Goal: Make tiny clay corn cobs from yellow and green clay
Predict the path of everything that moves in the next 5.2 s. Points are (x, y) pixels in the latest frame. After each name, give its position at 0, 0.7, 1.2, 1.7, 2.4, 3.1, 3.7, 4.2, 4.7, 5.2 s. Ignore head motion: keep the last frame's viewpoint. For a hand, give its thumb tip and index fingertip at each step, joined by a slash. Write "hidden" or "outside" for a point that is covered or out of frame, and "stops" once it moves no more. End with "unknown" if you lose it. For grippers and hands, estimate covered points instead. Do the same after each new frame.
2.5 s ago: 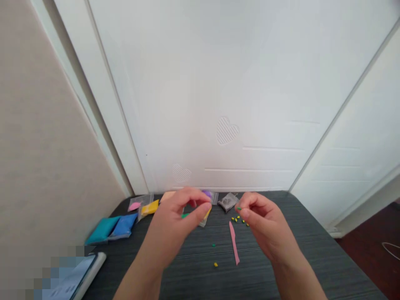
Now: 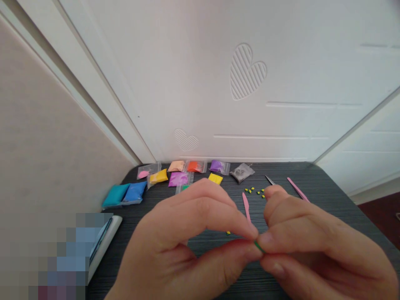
small green clay leaf piece: (258, 246) (259, 257) (255, 244) (247, 235) hidden (279, 228) (270, 218) (269, 219) stops
left hand: (256, 249)/(256, 241) (260, 269)/(263, 252) (254, 248)/(256, 232) (246, 245)/(248, 219) unknown
right hand: (261, 264)/(257, 249) (261, 256)/(260, 260) (275, 264)/(256, 250) unknown

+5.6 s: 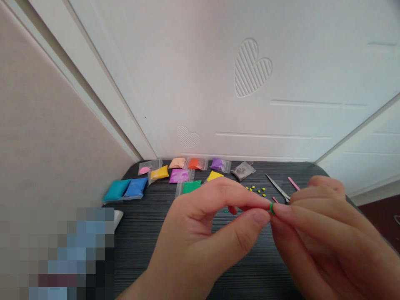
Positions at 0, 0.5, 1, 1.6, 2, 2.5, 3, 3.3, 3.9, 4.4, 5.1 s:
small green clay leaf piece: (272, 208) (265, 207) (273, 221) (273, 220) (273, 218) (273, 207) (239, 227) (236, 227) (240, 228) (241, 231) (240, 237)
left hand: (263, 219)/(277, 210) (256, 210)/(264, 204) (266, 222)/(272, 223) (270, 225)/(278, 224) (268, 220)/(271, 222) (254, 207)/(259, 202) (231, 235)/(233, 224) (229, 233)/(230, 225) (229, 232)/(233, 230) (233, 235)/(237, 231) (232, 247)/(240, 243)
right hand: (272, 221)/(272, 217) (280, 227)/(275, 214) (280, 230)/(272, 213) (280, 230)/(280, 222) (278, 229)/(276, 212) (278, 212)/(277, 209) (242, 226)/(240, 228) (241, 226)/(239, 227) (244, 230)/(242, 227) (244, 232)/(242, 232) (242, 236)/(243, 242)

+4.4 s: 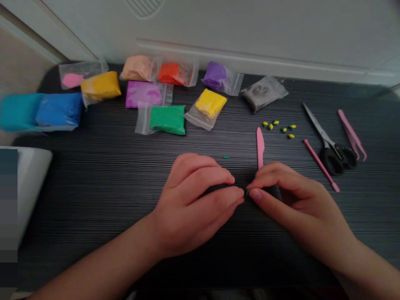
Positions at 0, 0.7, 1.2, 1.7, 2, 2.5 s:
small green clay leaf piece: (247, 193) (244, 203) (246, 201) (245, 200) (247, 203) (244, 184)
left hand: (232, 197)/(241, 195) (229, 214)/(244, 215) (233, 202)/(241, 208) (231, 201)/(241, 204) (233, 202)/(242, 206) (229, 192)/(231, 177)
right hand: (253, 195)/(250, 196) (250, 203)/(249, 211) (260, 209)/(250, 196) (260, 206)/(250, 198) (257, 208)/(247, 203) (253, 188)/(246, 184)

